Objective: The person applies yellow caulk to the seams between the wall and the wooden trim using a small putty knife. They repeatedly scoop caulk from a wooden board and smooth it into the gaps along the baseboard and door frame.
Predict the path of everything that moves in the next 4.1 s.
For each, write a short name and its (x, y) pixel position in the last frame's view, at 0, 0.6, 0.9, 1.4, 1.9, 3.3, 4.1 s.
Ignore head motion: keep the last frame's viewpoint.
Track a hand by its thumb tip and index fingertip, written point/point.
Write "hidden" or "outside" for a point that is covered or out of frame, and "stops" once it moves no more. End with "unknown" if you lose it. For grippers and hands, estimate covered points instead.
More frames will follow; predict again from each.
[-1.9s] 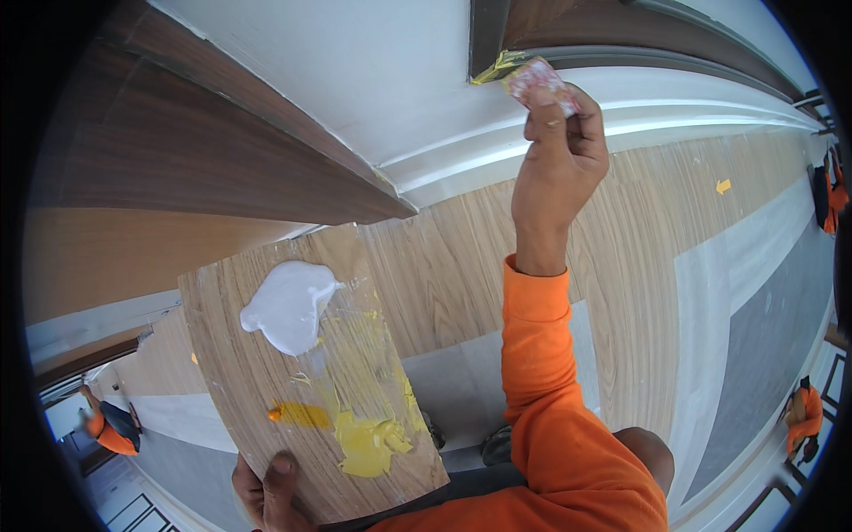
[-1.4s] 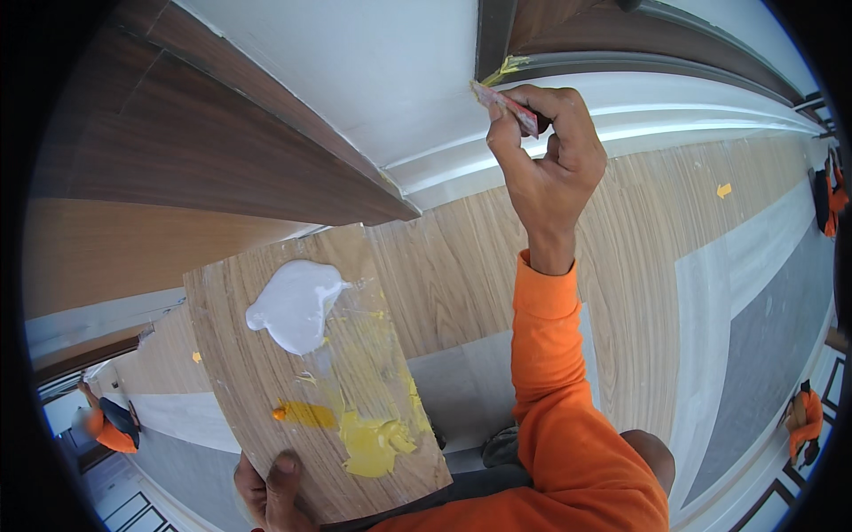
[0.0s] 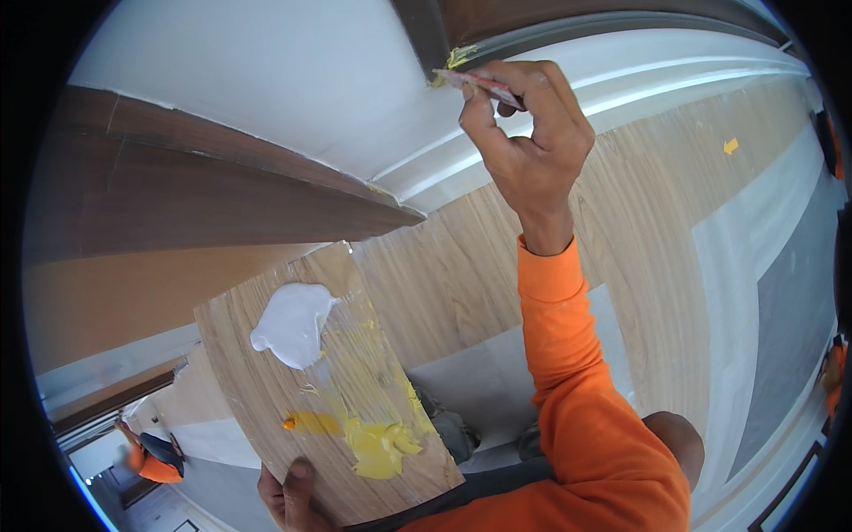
wooden mixing board: (329, 390) (370, 392) (365, 393) (372, 390) (373, 383) (393, 415) (393, 460)
small red and white scraper card: (479, 86) (530, 104) (536, 95) (539, 98) (551, 95) (612, 110) (614, 125)
left hand: (298, 462)/(290, 422) (348, 473)/(333, 434) (342, 472)/(326, 432) (349, 470)/(331, 429) (351, 464)/(337, 429) (376, 498)/(354, 455) outside/(337, 502)
right hand: (474, 91)/(478, 76) (528, 102)/(538, 90) (532, 98)/(543, 85) (531, 102)/(544, 93) (540, 97)/(552, 90) (615, 111)/(613, 101) (603, 147)/(619, 132)

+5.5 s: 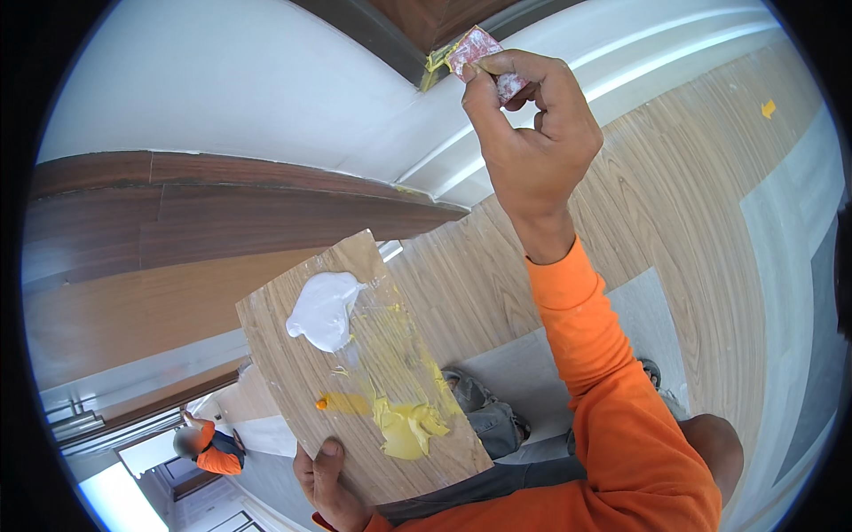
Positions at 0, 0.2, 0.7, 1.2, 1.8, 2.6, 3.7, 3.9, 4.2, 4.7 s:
wooden mixing board: (363, 371) (318, 375) (339, 399) (382, 461) (297, 360) (251, 352) (221, 325) (209, 320) (203, 319) (222, 359)
small red and white scraper card: (485, 64) (404, 49) (443, 281) (447, 433) (367, 250) (235, 233) (195, 204) (186, 220) (200, 281) (238, 358)
left hand: (326, 443)/(321, 410) (280, 447)/(283, 407) (317, 459)/(314, 430) (364, 510)/(356, 478) (279, 398)/(283, 388) (239, 386)/(245, 378) (205, 357)/(214, 349) (189, 351)/(201, 344) (181, 344)/(197, 339) (198, 385)/(218, 374)
right hand: (479, 72)/(491, 66) (408, 62)/(413, 48) (461, 285)/(459, 271) (457, 431)/(457, 422) (369, 256)/(372, 251) (235, 236)/(236, 229) (196, 209)/(197, 201) (181, 222)/(186, 216) (198, 286)/(201, 276) (244, 360)/(229, 355)

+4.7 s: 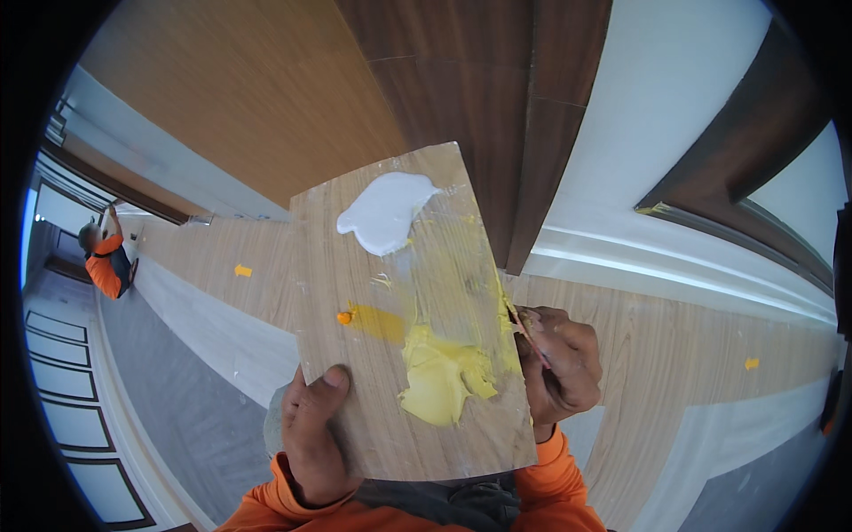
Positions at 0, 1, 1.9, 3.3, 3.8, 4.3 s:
wooden mixing board: (406, 313) (262, 307) (650, 381) (691, 424) (681, 440) (682, 444)
small red and white scraper card: (524, 332) (317, 211) hidden (837, 311) (839, 281) (839, 280)
left hand: (329, 371)/(345, 334) (206, 375)/(243, 340) (658, 457)/(624, 419) (671, 494)/(656, 453) (657, 509)/(649, 473) (659, 513)/(651, 478)
right hand: (503, 333)/(520, 323) (324, 222)/(318, 189) unknown

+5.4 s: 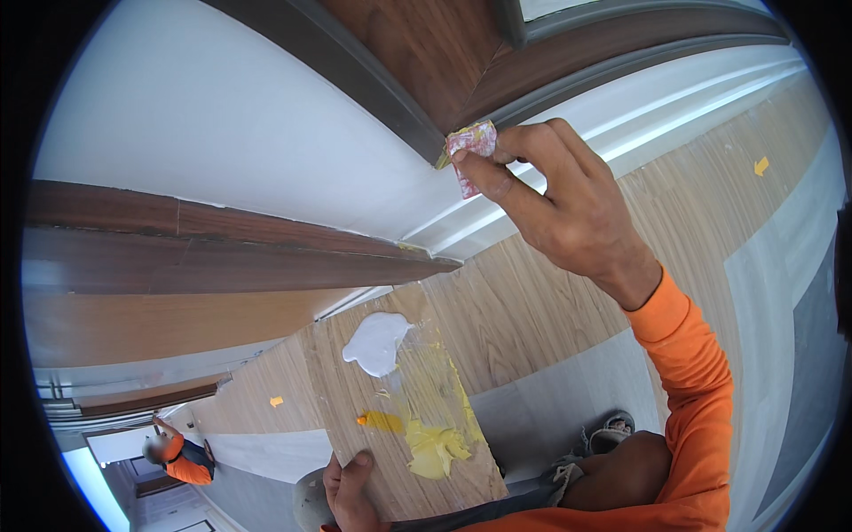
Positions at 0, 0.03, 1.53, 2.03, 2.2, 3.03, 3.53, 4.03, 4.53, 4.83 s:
wooden mixing board: (406, 402) (406, 402) (399, 407) (416, 403) (418, 404) (423, 405) (419, 395) (409, 394) stops
small red and white scraper card: (473, 157) (472, 154) (515, 237) (524, 404) (526, 383) (505, 364) (530, 328) (507, 180) (497, 149) (491, 147)
left hand: (367, 457)/(367, 427) (367, 457)/(367, 427) (365, 467)/(365, 436) (379, 468)/(382, 433) (383, 467)/(384, 431) (390, 465)/(394, 431) (386, 454)/(389, 420) (375, 454)/(376, 420) (369, 457)/(368, 421) (367, 459)/(367, 422)
right hand: (497, 178)/(484, 163) (497, 177)/(484, 161) (525, 261)/(505, 245) (554, 393)/(518, 397) (557, 373)/(513, 372) (541, 352)/(501, 356) (537, 335)/(521, 327) (529, 200)/(511, 172) (516, 170)/(491, 148) (513, 168)/(484, 147)

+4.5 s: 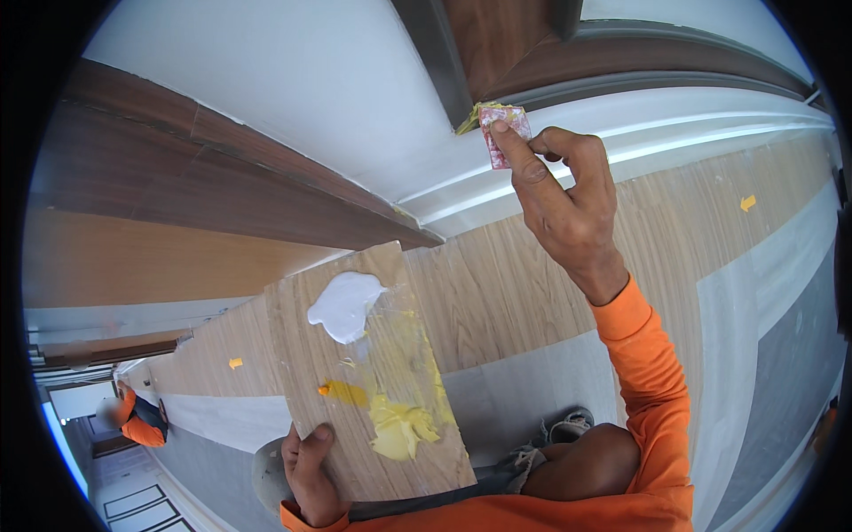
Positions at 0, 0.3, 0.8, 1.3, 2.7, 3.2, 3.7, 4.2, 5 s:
wooden mixing board: (366, 372) (365, 374) (364, 374) (363, 375) (364, 374) (366, 374) (375, 379) (380, 382) (384, 384)
small red and white scraper card: (505, 134) (499, 131) (496, 129) (501, 139) (509, 127) (502, 140) (521, 122) (542, 135) (546, 124)
left hand: (320, 432)/(324, 397) (319, 435)/(323, 398) (319, 437)/(323, 399) (317, 436)/(322, 399) (319, 434)/(320, 395) (320, 433)/(322, 395) (329, 437)/(330, 403) (334, 444)/(341, 410) (338, 450)/(345, 417)
right hand: (519, 159)/(500, 130) (516, 157)/(494, 127) (515, 152)/(499, 131) (529, 160)/(497, 132) (524, 155)/(509, 132) (520, 162)/(503, 139) (542, 148)/(529, 117) (560, 153)/(545, 127) (560, 136)/(551, 118)

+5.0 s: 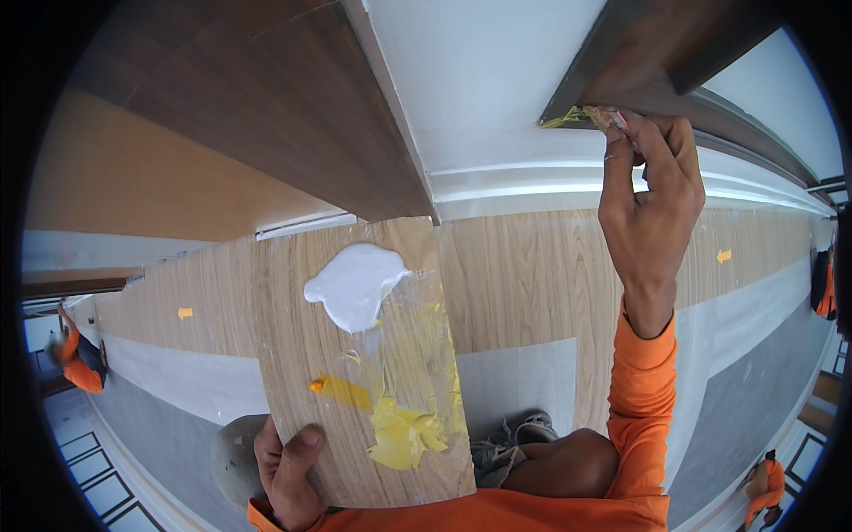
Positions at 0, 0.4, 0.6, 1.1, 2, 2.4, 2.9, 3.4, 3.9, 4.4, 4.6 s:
wooden mixing board: (361, 362) (363, 363) (363, 364) (362, 362) (351, 350) (165, 359) (115, 423) (175, 375) (167, 357) (188, 285) (178, 291)
small red and white scraper card: (607, 121) (611, 129) (603, 131) (604, 123) (600, 121) (242, 181) (148, 461) (205, 389) (197, 384) (245, 232) (202, 265)
left hand: (304, 435)/(310, 393) (306, 437)/(312, 394) (306, 437)/(312, 394) (306, 435)/(311, 391) (290, 419)/(289, 374) (144, 417)/(152, 383) (104, 428)/(119, 414) (155, 395)/(165, 376) (146, 381)/(161, 353) (154, 328)/(177, 301) (146, 332)/(169, 305)
right hand: (616, 137)/(615, 117) (622, 150)/(621, 131) (614, 150)/(612, 132) (615, 144)/(614, 127) (604, 141)/(603, 116) (261, 216)/(241, 189) (154, 476)/(149, 454) (216, 404)/(210, 408) (213, 377)/(178, 383) (247, 248)/(243, 237) (202, 234)/(203, 241)

